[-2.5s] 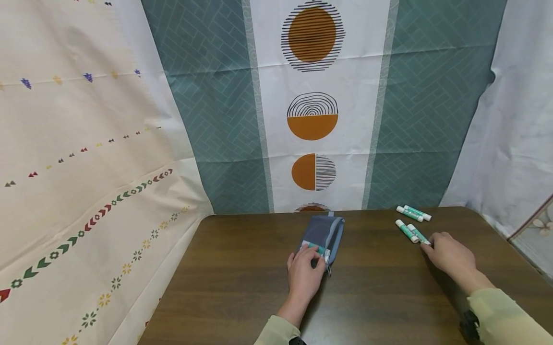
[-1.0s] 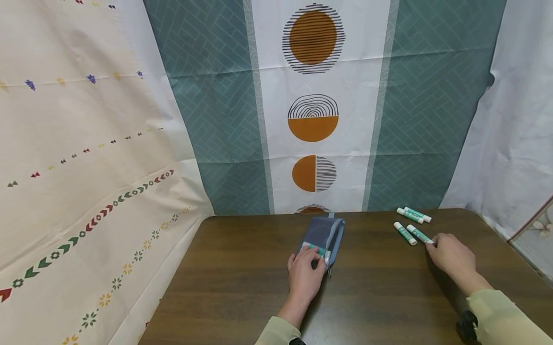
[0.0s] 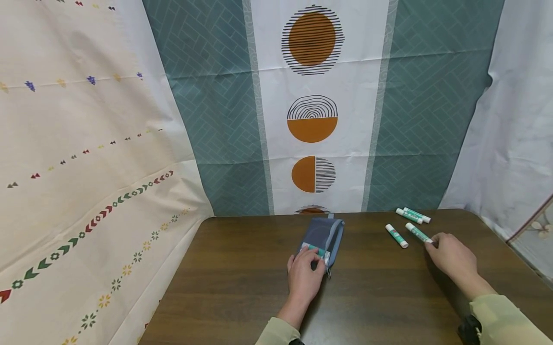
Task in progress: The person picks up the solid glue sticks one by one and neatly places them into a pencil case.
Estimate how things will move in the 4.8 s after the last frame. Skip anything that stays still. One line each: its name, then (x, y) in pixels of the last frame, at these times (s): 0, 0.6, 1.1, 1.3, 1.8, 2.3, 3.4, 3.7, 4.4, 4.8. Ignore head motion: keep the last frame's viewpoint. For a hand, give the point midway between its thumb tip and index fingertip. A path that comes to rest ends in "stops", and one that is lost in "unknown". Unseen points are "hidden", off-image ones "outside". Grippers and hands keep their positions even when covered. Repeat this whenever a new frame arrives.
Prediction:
green and white glue stick: (419, 234) (414, 231) (407, 229) (404, 229) (395, 228) (383, 228) (356, 236) (352, 239) (337, 244) (331, 243)
right hand: (431, 245) (425, 241) (418, 239) (416, 240) (406, 239) (394, 239) (367, 246) (361, 248) (345, 250) (339, 250)

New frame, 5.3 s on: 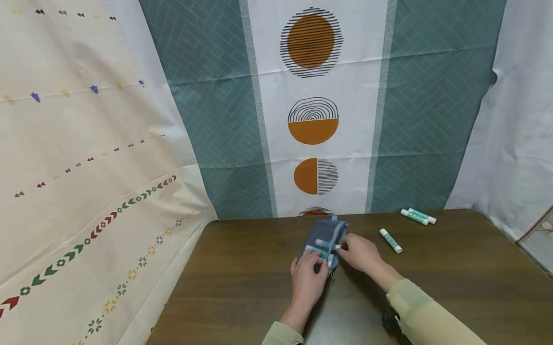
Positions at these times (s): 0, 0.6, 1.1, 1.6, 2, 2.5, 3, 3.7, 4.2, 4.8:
right hand: (338, 252) (333, 249) (331, 249) (331, 250) (330, 249) (334, 248) (347, 244) (366, 242) (376, 239) (388, 238)

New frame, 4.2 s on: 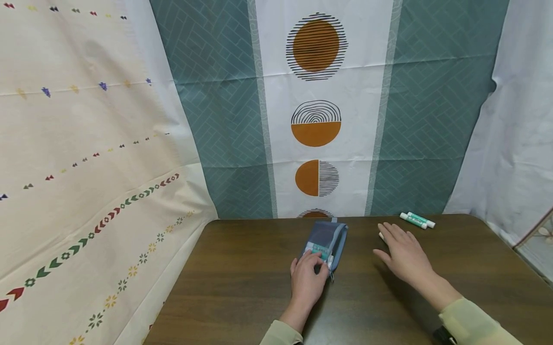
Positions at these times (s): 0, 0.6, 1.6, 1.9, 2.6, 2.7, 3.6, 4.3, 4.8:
right hand: (375, 240) (388, 240) (395, 246) (394, 249) (396, 254) (396, 255) (402, 254) (400, 251) (393, 249)

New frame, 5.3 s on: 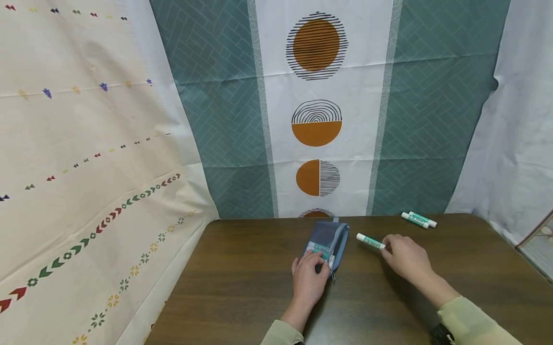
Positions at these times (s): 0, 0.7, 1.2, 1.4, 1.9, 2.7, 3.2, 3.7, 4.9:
green and white glue stick: (371, 241) (354, 242) (345, 243) (342, 243) (335, 244) (325, 243) stops
right hand: (382, 251) (365, 251) (355, 250) (351, 250) (344, 250) (334, 247) (332, 247) (332, 247) (350, 245)

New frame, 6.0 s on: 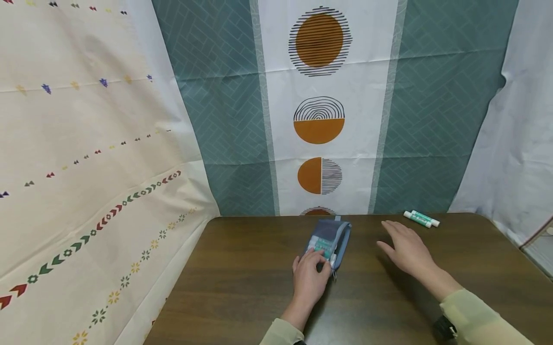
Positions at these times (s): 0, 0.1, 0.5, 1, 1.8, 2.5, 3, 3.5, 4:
right hand: (379, 235) (381, 235) (390, 234) (399, 230) (421, 229) stops

